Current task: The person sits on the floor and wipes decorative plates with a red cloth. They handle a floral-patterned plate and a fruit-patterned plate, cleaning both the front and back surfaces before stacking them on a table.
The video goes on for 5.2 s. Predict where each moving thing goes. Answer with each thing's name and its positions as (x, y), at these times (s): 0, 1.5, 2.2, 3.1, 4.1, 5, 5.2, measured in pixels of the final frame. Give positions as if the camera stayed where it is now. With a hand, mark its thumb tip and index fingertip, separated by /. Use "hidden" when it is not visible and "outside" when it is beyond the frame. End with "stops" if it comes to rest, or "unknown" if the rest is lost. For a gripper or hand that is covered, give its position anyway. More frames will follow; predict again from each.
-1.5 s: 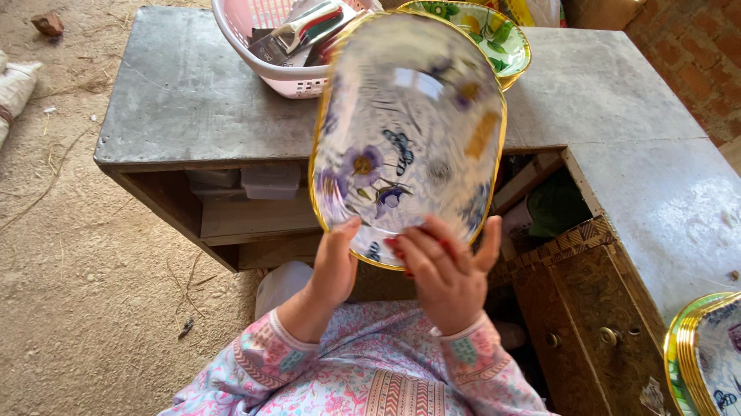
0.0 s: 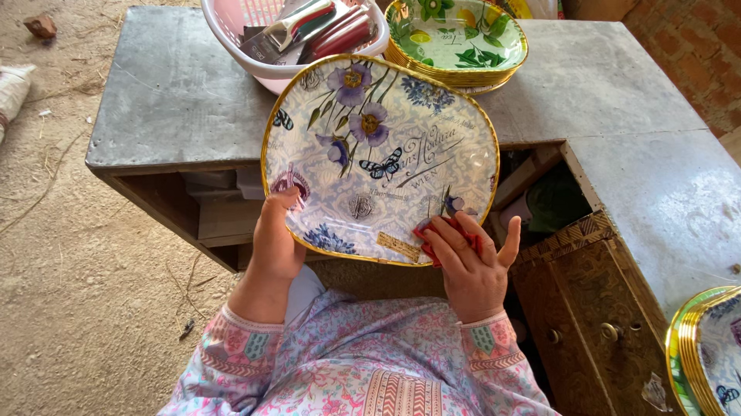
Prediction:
purple floral plate with gold rim: (380, 159) (422, 168) (382, 158) (396, 142) (444, 192) (408, 167) (393, 151)
red cloth: (446, 240) (490, 225) (452, 239) (456, 235) (375, 232) (429, 206) (369, 242)
left hand: (287, 198)/(304, 191) (326, 209)/(347, 199) (296, 203)/(309, 198) (348, 217)/(364, 206) (359, 231)/(378, 219) (344, 221)/(355, 217) (324, 210)/(336, 206)
right hand: (433, 246)/(428, 231) (460, 222)/(464, 214) (433, 243)/(429, 228) (433, 244)/(433, 230) (374, 263)/(368, 220) (421, 232)/(425, 207) (367, 273)/(368, 238)

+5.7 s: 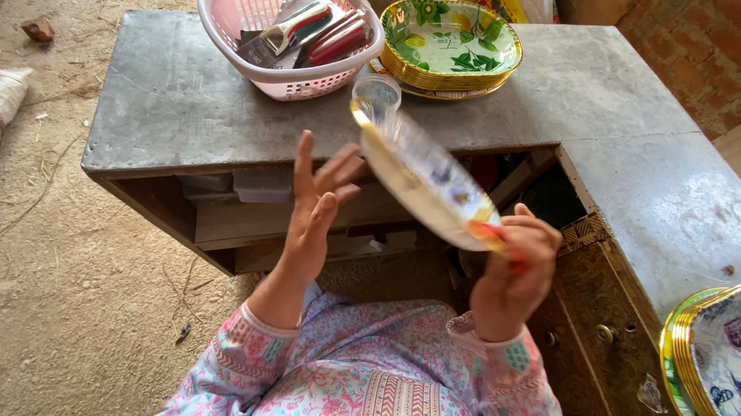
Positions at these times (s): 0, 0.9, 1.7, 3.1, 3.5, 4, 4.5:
purple floral plate with gold rim: (426, 179) (458, 233) (467, 245) (431, 147) (403, 122) (344, 117) (406, 146)
red cloth: (496, 239) (379, 201) (402, 235) (538, 129) (380, 128) (432, 114) (386, 105)
left hand: (327, 192)/(307, 134) (338, 243)/(380, 234) (354, 229)/(374, 257) (330, 143)/(365, 138) (295, 147)/(331, 117) (219, 147)/(255, 108) (294, 161)/(336, 139)
right hand: (498, 242)/(503, 236) (376, 243)/(366, 213) (416, 237)/(417, 222) (534, 163)/(550, 120) (368, 193)/(369, 137) (414, 168)/(421, 115) (368, 177)/(371, 118)

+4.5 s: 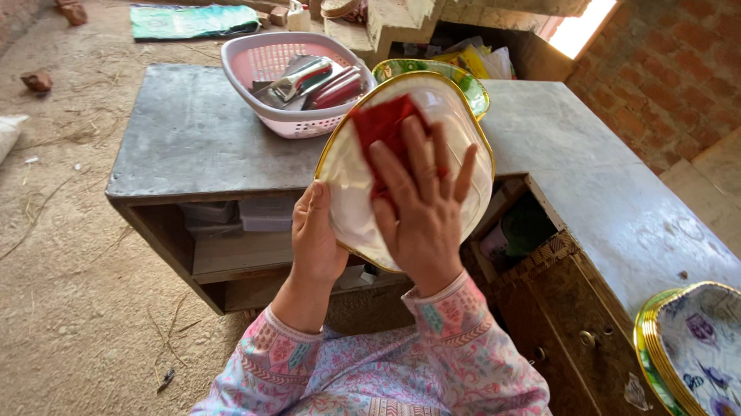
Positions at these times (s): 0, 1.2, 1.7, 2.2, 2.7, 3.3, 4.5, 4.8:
purple floral plate with gold rim: (403, 171) (388, 169) (386, 170) (363, 172) (427, 212) (442, 217) (418, 196) (401, 182)
red cloth: (391, 136) (480, 158) (354, 199) (445, 200) (522, 217) (560, 207) (438, 204) (349, 243)
left hand: (312, 182)/(345, 166) (291, 197)/(325, 169) (280, 187)/(317, 161) (254, 177)/(284, 157) (321, 197)/(346, 185) (357, 221)/(367, 218) (346, 226)/(359, 212) (317, 207)/(336, 197)
right hand: (377, 191)/(380, 145) (465, 185)/(486, 148) (353, 243)/(341, 212) (433, 239)/(438, 213) (496, 217)/(527, 221) (542, 216)/(564, 199) (430, 237)/(438, 208) (357, 279)/(354, 245)

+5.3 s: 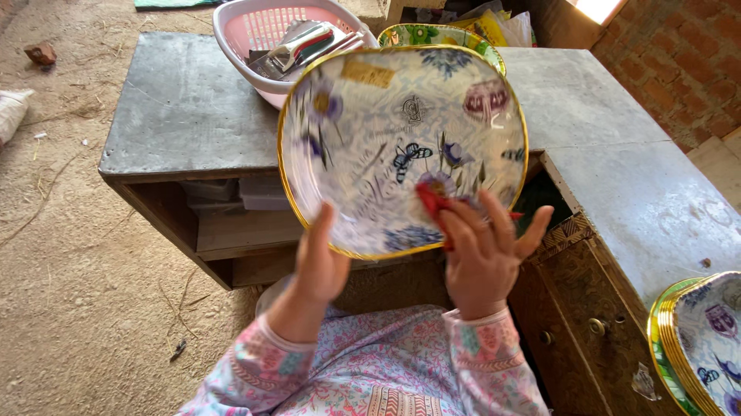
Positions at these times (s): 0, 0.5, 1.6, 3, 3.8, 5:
purple floral plate with gold rim: (402, 153) (366, 131) (443, 165) (437, 158) (434, 188) (567, 196)
red cloth: (442, 208) (402, 228) (400, 224) (444, 213) (480, 152) (566, 284)
left hand: (328, 207)/(353, 188) (318, 196)/(337, 189) (381, 236)/(395, 219) (361, 224)/(370, 234) (383, 236)/(382, 234) (446, 191)/(464, 193)
right hand: (446, 219)/(443, 211) (416, 236)/(410, 228) (410, 245)/(404, 234) (445, 244)/(444, 213) (457, 177)/(472, 139) (555, 286)/(554, 279)

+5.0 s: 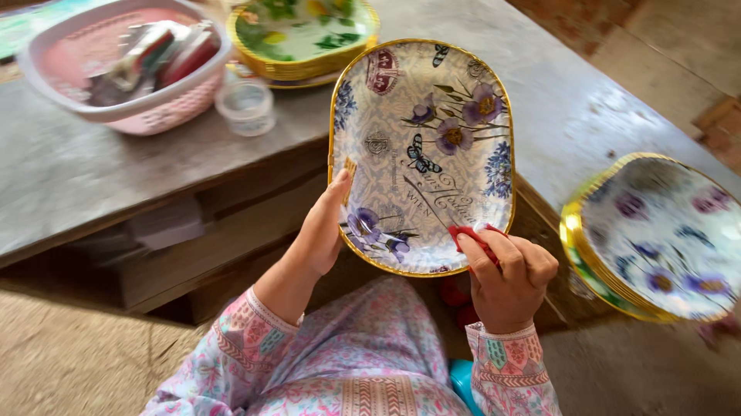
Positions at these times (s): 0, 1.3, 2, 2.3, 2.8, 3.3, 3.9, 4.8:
purple floral plate with gold rim: (421, 158) (690, 225) (570, 240) stops
red cloth: (475, 238) (664, 297) (461, 195) (358, 133) (292, 39) (306, 82) (311, 83) (331, 129)
green lemon-patterned plate with gold rim: (303, 25) (303, 25) (303, 25) (303, 25) (303, 25) (295, 31) (295, 32) (315, 66)
left hand: (344, 176)/(368, 172) (580, 234)/(560, 186) (450, 166)/(440, 134) (348, 111)/(328, 81) (292, 72)/(286, 44) (294, 82)/(298, 85) (285, 81)/(296, 83) (245, 100)/(205, 84)
right hand: (467, 242)/(462, 237) (643, 310)/(659, 282) (457, 214)/(452, 192) (369, 145)/(357, 130) (295, 62)/(287, 41) (299, 83)/(296, 71) (305, 79)/(302, 72) (335, 121)/(326, 109)

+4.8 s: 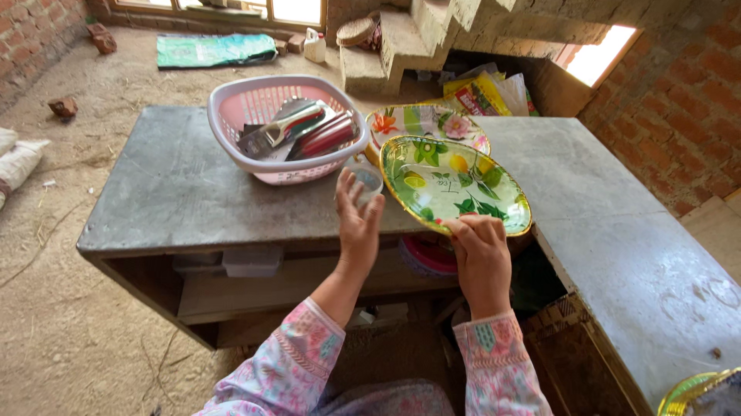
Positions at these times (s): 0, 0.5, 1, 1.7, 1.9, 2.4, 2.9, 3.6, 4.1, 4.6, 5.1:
red cloth: (442, 236) (459, 288) (425, 264) (458, 272) (367, 295) (451, 277) (380, 295) (383, 304) (434, 286) (408, 309) (404, 320)
green lemon-patterned plate with gold rim: (454, 187) (413, 233) (408, 259) (408, 258) (405, 245) (378, 243) (388, 242) (411, 233) (391, 219) (402, 255) (388, 231)
left hand: (378, 192)/(347, 166) (338, 243)/(355, 233) (338, 270)/(349, 243) (325, 269)/(343, 242) (318, 260)/(340, 239) (280, 255)/(313, 226) (327, 271)/(354, 252) (343, 287)/(374, 272) (308, 273)/(341, 249) (316, 271)/(339, 255) (357, 298)/(375, 284)
right hand: (450, 232)/(447, 221) (475, 294)/(458, 276) (389, 316)/(400, 272) (425, 298)/(443, 261) (354, 343)/(357, 300) (446, 299)/(433, 285) (369, 331)/(361, 303) (371, 334)/(361, 314) (416, 314)/(407, 300) (391, 327)/(382, 318) (392, 331)/(380, 310)

